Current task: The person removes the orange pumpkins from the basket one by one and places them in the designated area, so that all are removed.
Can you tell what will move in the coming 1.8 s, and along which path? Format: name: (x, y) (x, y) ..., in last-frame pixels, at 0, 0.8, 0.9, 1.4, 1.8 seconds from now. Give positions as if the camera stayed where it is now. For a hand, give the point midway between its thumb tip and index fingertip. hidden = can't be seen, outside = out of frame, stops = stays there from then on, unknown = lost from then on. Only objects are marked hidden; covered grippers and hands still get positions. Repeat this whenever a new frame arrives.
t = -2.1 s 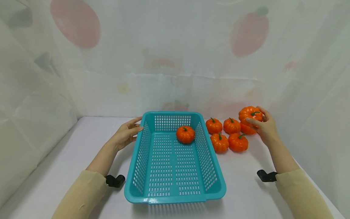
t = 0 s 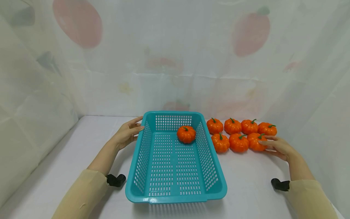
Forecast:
right hand: (259, 139) (267, 122) (265, 118) (238, 99) (208, 95)

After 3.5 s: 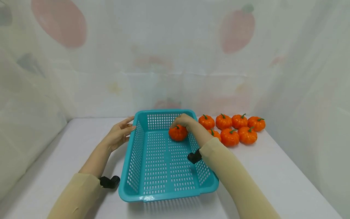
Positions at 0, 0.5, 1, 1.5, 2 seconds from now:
small orange pumpkin: (178, 133) (178, 133) (176, 134) (174, 130) (171, 116)
right hand: (169, 123) (170, 129) (168, 131) (166, 126) (166, 112)

